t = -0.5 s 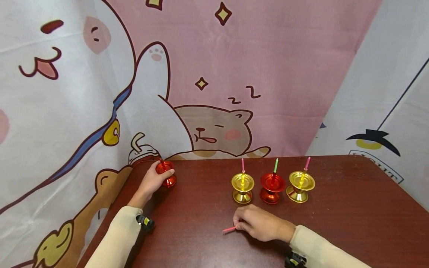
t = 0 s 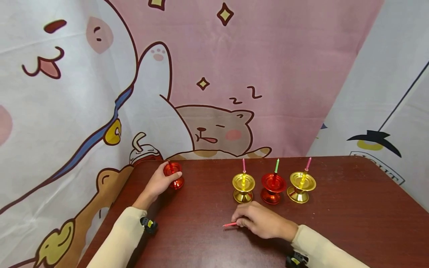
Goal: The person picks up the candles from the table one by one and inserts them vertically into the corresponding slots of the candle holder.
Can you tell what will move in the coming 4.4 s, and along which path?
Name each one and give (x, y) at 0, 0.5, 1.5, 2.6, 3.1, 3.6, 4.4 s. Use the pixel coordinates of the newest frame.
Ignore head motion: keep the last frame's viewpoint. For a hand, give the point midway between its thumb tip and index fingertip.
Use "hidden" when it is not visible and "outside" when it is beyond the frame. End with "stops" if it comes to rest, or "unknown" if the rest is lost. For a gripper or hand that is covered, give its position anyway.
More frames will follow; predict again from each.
red metal candle holder: (174, 176) (183, 178) (197, 183) (209, 187) (211, 189) stops
thin red candle: (231, 225) (227, 213) (221, 194) (212, 165) (211, 166) stops
left hand: (178, 168) (187, 170) (203, 176) (218, 182) (220, 183) stops
right hand: (239, 225) (237, 216) (225, 200) (216, 171) stops

